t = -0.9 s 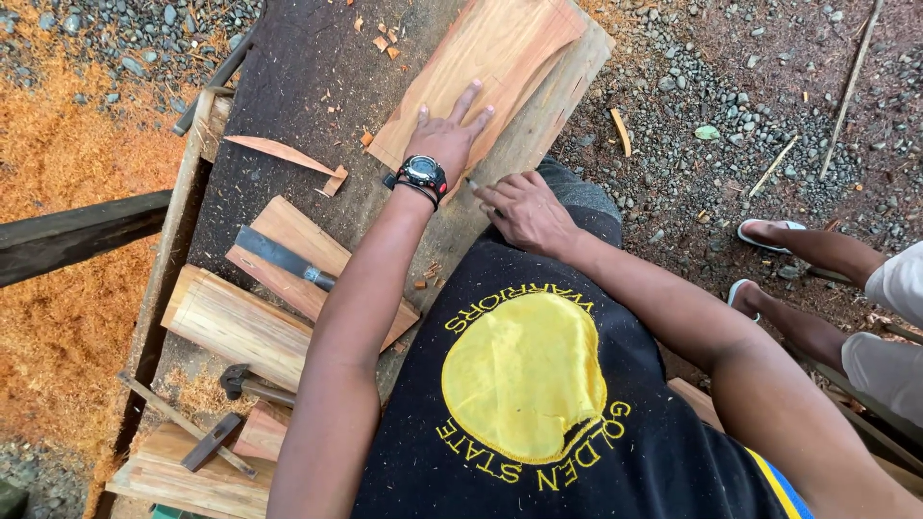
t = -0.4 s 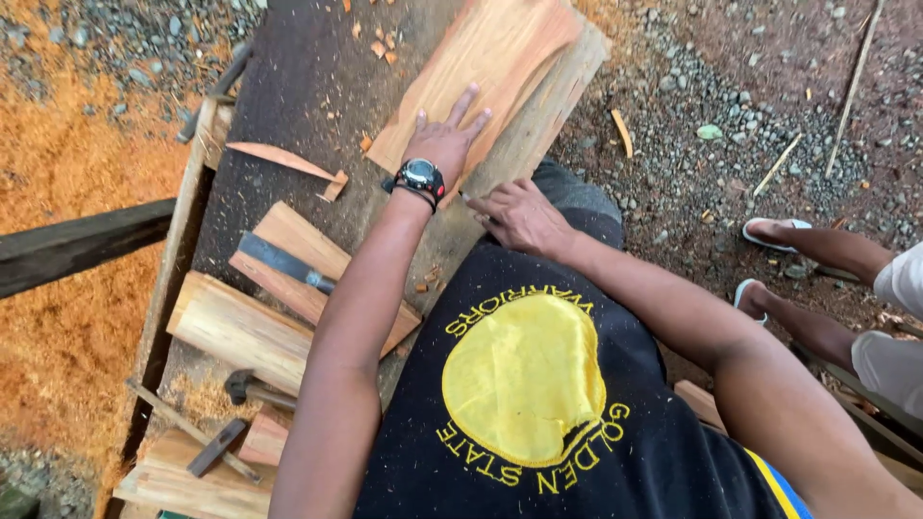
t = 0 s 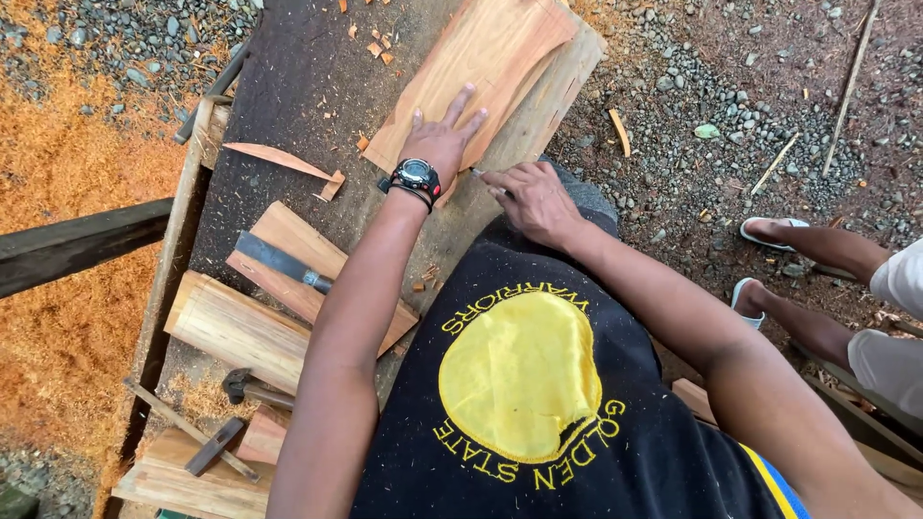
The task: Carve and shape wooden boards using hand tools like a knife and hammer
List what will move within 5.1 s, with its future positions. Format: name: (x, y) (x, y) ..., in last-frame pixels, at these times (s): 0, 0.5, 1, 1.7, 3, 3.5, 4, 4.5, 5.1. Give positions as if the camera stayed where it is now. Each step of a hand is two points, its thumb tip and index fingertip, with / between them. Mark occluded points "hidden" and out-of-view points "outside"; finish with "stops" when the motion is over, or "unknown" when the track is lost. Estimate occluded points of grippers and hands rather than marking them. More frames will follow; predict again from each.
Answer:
wooden template board with one curved edge: (475, 82) (475, 82) (475, 82) (468, 88) (275, 337) stops
ballpoint pen: (482, 174) (515, 128) (610, 58) (644, 98) (354, 251) stops
left hand: (432, 146)/(485, 110) (444, 147)/(481, 114) (431, 149)/(485, 114) (508, 143)/(460, 74) (301, 318)/(264, 348) (332, 430)/(330, 451) (386, 279)/(382, 282) (345, 128)/(349, 133) (350, 140)/(357, 141)
right hand: (489, 192)/(480, 175) (520, 128)/(510, 122) (596, 51)/(590, 42) (635, 86)/(627, 95) (424, 222)/(427, 196) (469, 215)/(474, 196) (468, 176)/(472, 157) (300, 25)/(302, 6) (233, 41)/(242, 15)

